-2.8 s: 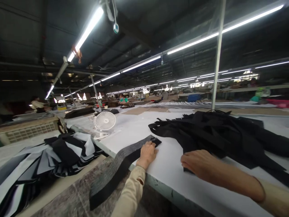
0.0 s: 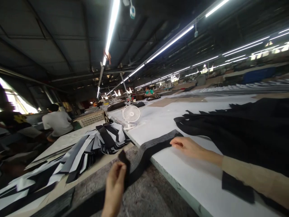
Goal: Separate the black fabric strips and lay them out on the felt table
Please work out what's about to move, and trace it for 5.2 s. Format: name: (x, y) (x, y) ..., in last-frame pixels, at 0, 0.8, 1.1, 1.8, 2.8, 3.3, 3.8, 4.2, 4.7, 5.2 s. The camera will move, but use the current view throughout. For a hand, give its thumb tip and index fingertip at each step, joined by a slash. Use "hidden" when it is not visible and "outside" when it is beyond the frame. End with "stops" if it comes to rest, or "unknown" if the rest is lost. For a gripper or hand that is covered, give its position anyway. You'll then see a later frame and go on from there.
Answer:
black fabric strip with grey edge: (93, 204) (175, 184) (163, 178) (164, 180) (161, 178) (171, 177) (179, 171) (189, 167) (181, 174) (184, 173)
left hand: (122, 162)/(122, 166) (180, 156)/(178, 152) (190, 157)/(198, 161) (192, 157)/(199, 156) (192, 154)/(201, 158) (182, 157)/(189, 155) (179, 158)/(187, 159) (188, 155)/(194, 156) (181, 160)/(187, 162) (184, 157)/(191, 157)
right hand: (176, 145)/(172, 146) (190, 158)/(182, 151) (205, 154)/(198, 151) (210, 152)/(202, 154) (211, 146)/(202, 149) (210, 152)/(201, 153) (210, 158)/(191, 157) (209, 156)/(195, 153) (210, 155)/(191, 151) (212, 152)/(198, 151)

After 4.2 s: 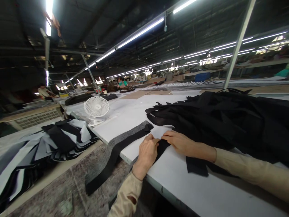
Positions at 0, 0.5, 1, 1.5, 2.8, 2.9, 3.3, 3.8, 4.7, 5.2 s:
black fabric strip with grey edge: (156, 154) (149, 163) (152, 160) (156, 157) (158, 155) (158, 153) (159, 152) (159, 154) (155, 157) (157, 156)
left hand: (155, 144)/(160, 143) (149, 149)/(154, 150) (152, 146)/(158, 145) (150, 148)/(156, 145) (155, 145)/(155, 140) (155, 146)/(158, 143) (154, 147)/(158, 143) (154, 147)/(159, 147) (147, 153)/(153, 153) (153, 143)/(154, 138)
right hand: (171, 141)/(161, 141) (172, 140)/(158, 139) (174, 137)/(164, 138) (169, 131)/(161, 130) (170, 136)/(164, 134) (171, 135)/(166, 134) (169, 133)/(161, 134) (173, 140)/(159, 142) (176, 141)/(157, 144) (168, 141)/(158, 138)

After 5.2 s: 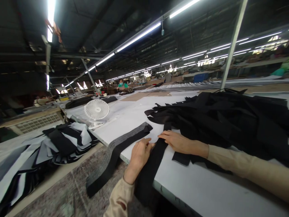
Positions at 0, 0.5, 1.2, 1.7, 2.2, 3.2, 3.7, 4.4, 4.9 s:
black fabric strip with grey edge: (156, 156) (156, 155) (157, 152) (157, 149) (163, 136) (165, 129) (161, 132) stops
left hand: (152, 143)/(153, 138) (148, 151)/(153, 151) (147, 153)/(152, 151) (151, 146)/(155, 146) (145, 153)/(149, 152) (143, 155)/(148, 158) (141, 156)/(141, 154) (138, 156)/(142, 157) (140, 154)/(144, 158)
right hand: (166, 140)/(157, 138) (172, 142)/(155, 147) (166, 143)/(154, 143) (163, 141)/(153, 143) (168, 144)/(152, 147) (157, 144)/(147, 145) (153, 153)/(144, 152) (152, 152)/(145, 154) (157, 153)/(147, 159)

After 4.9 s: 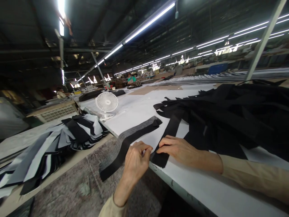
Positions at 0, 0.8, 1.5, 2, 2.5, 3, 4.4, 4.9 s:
black fabric strip with grey edge: (172, 128) (175, 128) (177, 129) (177, 129) (176, 130) (175, 129) (174, 130) (167, 133)
left hand: (150, 147)/(154, 152) (148, 145)/(150, 149) (151, 145)/(152, 148) (152, 150)/(153, 152) (150, 150)/(153, 149) (150, 151)/(153, 151) (145, 156)/(149, 160) (143, 158)/(146, 153)
right hand: (168, 148)/(157, 153) (166, 150)/(157, 153) (166, 149)/(157, 154) (166, 148)/(158, 151) (162, 147)/(155, 147) (161, 148)/(154, 148) (169, 148)/(151, 155) (169, 154)/(144, 158)

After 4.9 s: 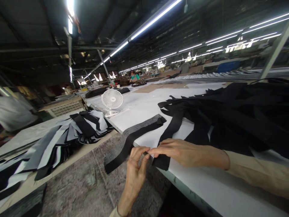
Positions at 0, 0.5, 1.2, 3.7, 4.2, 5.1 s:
black fabric strip with grey edge: (172, 131) (180, 153) (193, 150) hidden hidden hidden
black fabric strip with grey edge: (130, 136) (130, 136) (127, 138) hidden hidden (140, 173)
left hand: (147, 154)/(150, 150) (182, 188)/(179, 172) (153, 128)/(152, 126) unknown
right hand: (173, 152)/(148, 154) (169, 138)/(166, 130) (184, 140)/(171, 146) (158, 129)/(155, 131) (159, 130)/(155, 130) (164, 128)/(167, 139)

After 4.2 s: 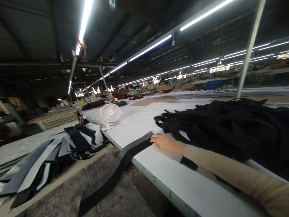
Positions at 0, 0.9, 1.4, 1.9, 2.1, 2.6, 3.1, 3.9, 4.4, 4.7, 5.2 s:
black fabric strip with grey edge: hidden (137, 188) (132, 195) (152, 183) (161, 165) (140, 176) (139, 180) (150, 173) (154, 167) (162, 160) (156, 167)
right hand: (155, 142)/(151, 143) (160, 141)/(163, 152) (172, 154)/(163, 148) (172, 152)/(165, 147) (176, 147)/(171, 145) (174, 147)/(172, 149) (175, 148)/(174, 152) (176, 144)/(170, 146) (179, 152)/(164, 151) (178, 142)/(166, 142) (180, 148)/(166, 147)

